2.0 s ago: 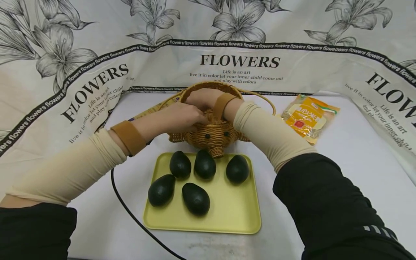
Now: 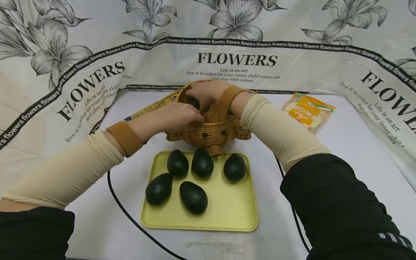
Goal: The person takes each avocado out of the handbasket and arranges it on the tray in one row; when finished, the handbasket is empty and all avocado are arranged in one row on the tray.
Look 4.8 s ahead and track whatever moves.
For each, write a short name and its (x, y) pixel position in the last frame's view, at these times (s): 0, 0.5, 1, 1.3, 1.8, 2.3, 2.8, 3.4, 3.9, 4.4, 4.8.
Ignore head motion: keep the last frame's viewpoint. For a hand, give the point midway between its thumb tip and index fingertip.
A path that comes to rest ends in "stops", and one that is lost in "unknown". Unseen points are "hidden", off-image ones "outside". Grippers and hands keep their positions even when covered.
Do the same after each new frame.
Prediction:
dark green avocado: (194, 102) (206, 92) (213, 87) (218, 88) (222, 90) (227, 93) (228, 96) (231, 99) (233, 107) (235, 117) (234, 132)
right hand: (200, 108) (213, 94) (220, 89) (225, 89) (228, 92) (231, 95) (233, 97) (234, 101) (237, 107) (241, 119) (240, 133)

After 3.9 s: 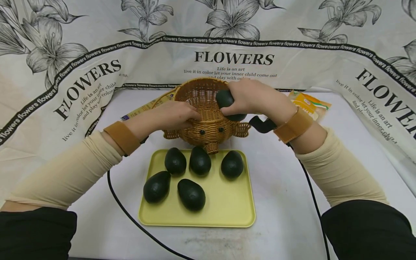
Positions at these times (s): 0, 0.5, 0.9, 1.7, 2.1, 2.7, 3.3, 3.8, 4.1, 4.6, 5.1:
dark green avocado: (230, 105) (232, 115) (232, 130) (232, 157) (233, 165) (233, 182) (236, 192) stops
right hand: (234, 105) (238, 117) (237, 131) (236, 157) (238, 166) (238, 183) (239, 192) stops

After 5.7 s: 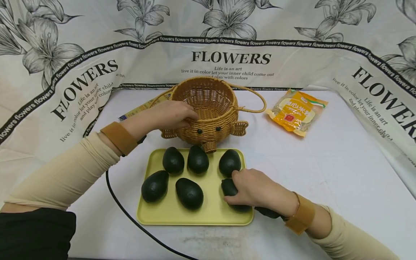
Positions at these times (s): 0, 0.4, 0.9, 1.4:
right hand: (238, 192) (241, 187) (245, 171) (245, 152)

